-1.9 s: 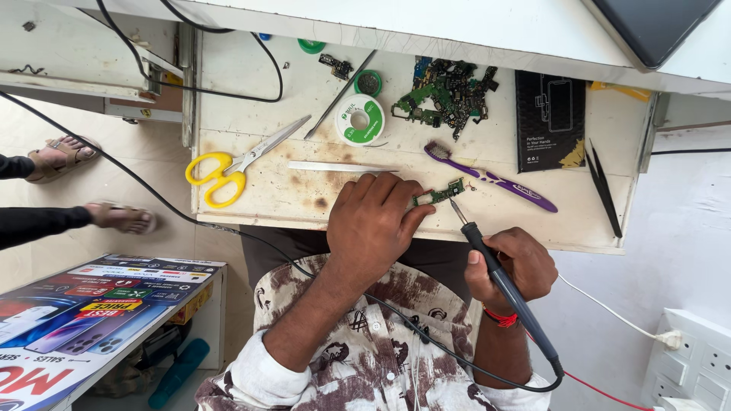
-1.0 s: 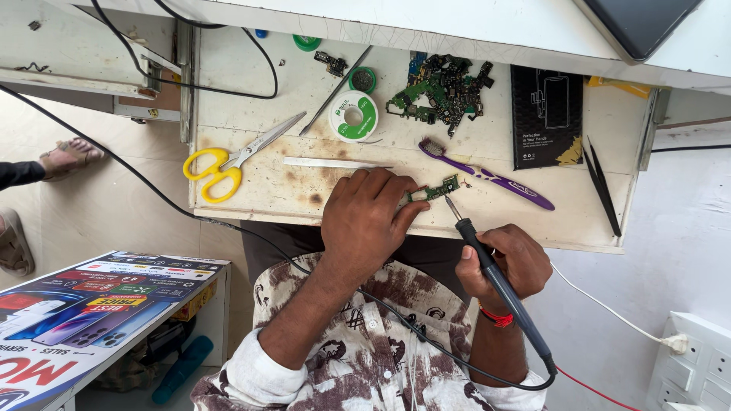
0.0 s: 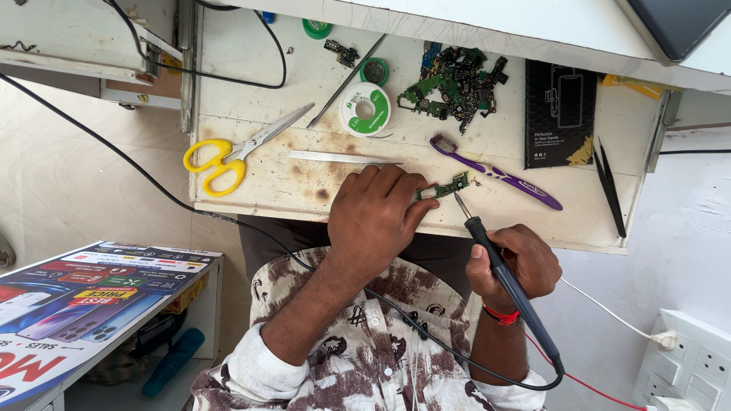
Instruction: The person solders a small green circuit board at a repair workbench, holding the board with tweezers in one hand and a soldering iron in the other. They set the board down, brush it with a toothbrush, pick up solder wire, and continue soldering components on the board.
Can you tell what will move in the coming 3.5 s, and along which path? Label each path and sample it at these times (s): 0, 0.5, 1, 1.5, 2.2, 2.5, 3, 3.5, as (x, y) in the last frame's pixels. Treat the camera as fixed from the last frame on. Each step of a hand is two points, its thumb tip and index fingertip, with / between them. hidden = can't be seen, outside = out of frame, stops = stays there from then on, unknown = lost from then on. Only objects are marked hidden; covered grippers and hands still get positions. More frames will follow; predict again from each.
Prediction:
small green circuit board: (444, 187) (451, 191) (441, 197) (438, 198) (440, 202) (442, 212) (435, 213) (428, 182)
soldering iron: (506, 279) (511, 281) (511, 283) (505, 281) (503, 282) (504, 284) (502, 280) (491, 256)
left hand: (435, 205)/(418, 184) (435, 203)/(415, 195) (438, 214)/(418, 190) (426, 214)/(422, 186) (426, 216)/(421, 194) (427, 218)/(419, 208) (430, 224)/(423, 197) (428, 200)/(410, 178)
right hand: (478, 239)/(498, 234) (490, 248)/(509, 238) (491, 251)/(509, 242) (484, 246)/(504, 239) (483, 247)/(501, 241) (487, 250)/(505, 241) (482, 246)/(501, 239) (472, 226)/(490, 218)

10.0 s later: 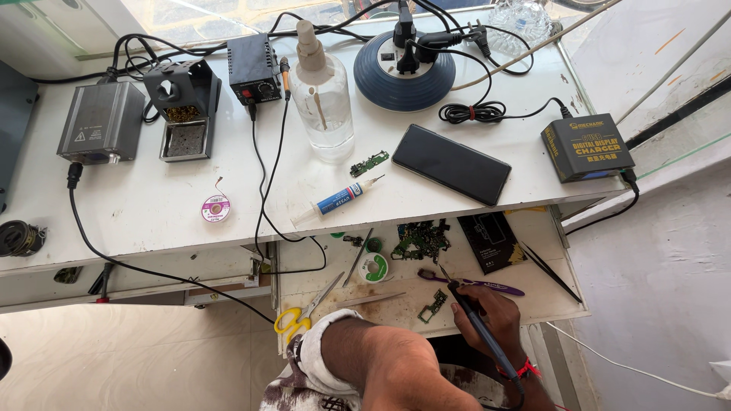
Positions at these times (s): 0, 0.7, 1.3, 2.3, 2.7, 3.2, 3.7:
left hand: outside outside (491, 375)/(481, 372) (481, 399)/(449, 399) outside/(471, 407) outside outside

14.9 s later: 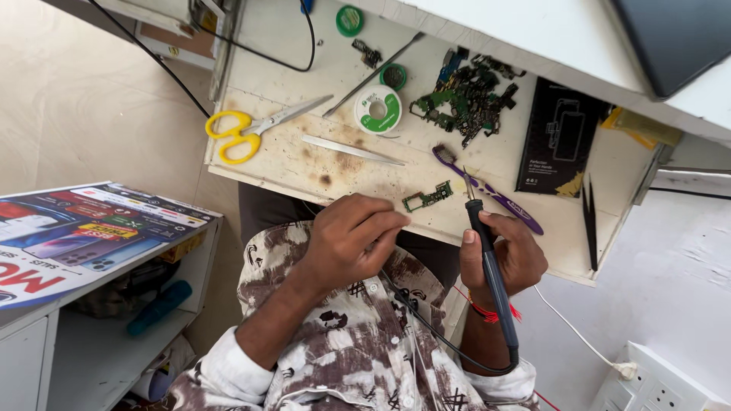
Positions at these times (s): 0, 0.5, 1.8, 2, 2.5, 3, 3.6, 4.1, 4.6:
soldering iron: (491, 265) (506, 274) (502, 271) (500, 272) (500, 276) (498, 274) (514, 283) (498, 304) (490, 310)
left hand: (392, 228)/(398, 221) (399, 220)/(406, 212) (398, 215)/(400, 209) (400, 219)/(400, 211) (400, 220)/(396, 213) (398, 219)/(397, 211) (417, 219)/(407, 200) (411, 228)/(400, 207) (413, 233)/(406, 211)
right hand: (472, 228)/(488, 216) (492, 240)/(516, 228) (478, 226)/(492, 213) (474, 227)/(491, 216) (472, 232)/(492, 219) (471, 230)/(490, 217) (503, 239)/(509, 229) (482, 277)/(489, 255) (475, 283)/(473, 266)

